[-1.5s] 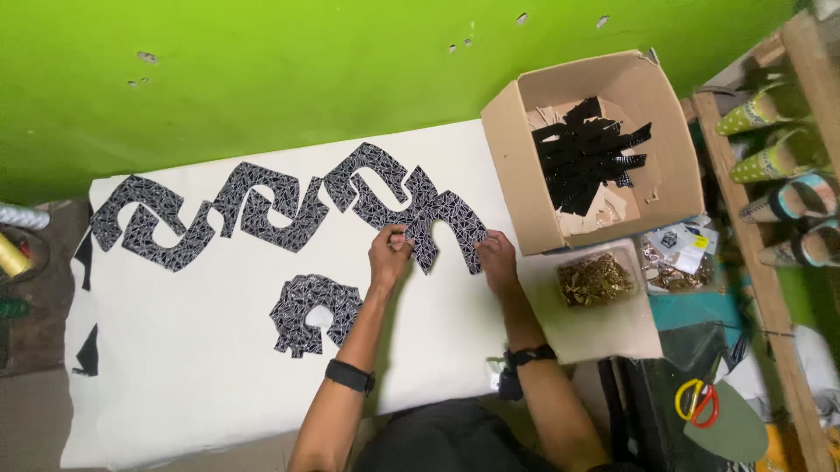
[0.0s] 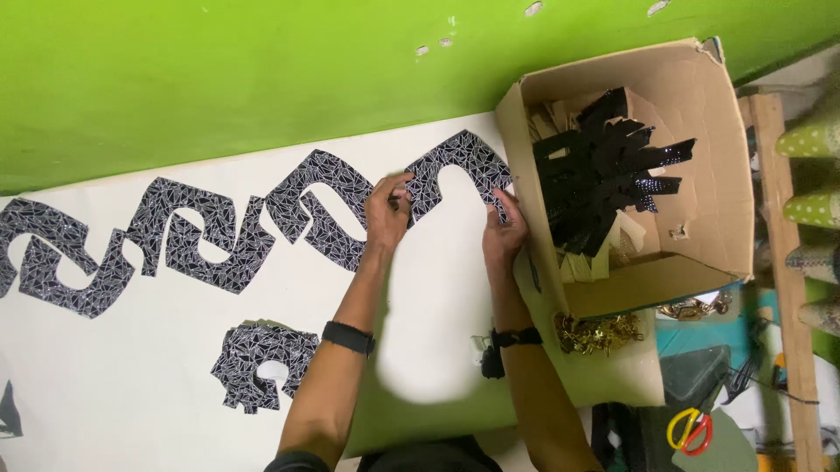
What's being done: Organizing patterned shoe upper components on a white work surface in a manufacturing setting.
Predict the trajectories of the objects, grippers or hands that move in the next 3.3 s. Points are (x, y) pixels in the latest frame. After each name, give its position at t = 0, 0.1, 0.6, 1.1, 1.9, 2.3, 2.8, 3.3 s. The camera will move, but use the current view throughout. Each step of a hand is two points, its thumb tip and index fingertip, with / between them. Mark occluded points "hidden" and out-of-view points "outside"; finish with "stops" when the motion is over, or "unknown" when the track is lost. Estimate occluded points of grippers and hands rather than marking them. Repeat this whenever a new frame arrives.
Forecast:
left hand: (406, 199)/(415, 176) (405, 200)/(412, 175) (404, 191)/(406, 163) (409, 196)/(402, 164) (410, 200)/(396, 167) (408, 200)/(393, 168) (410, 193)/(402, 167) (489, 192)/(510, 162)
right hand: (488, 205)/(495, 190) (487, 207)/(495, 187) (475, 209)/(487, 184) (473, 208)/(488, 182) (471, 208)/(484, 182) (469, 205)/(485, 182) (464, 200)/(485, 184) (445, 210)/(476, 181)

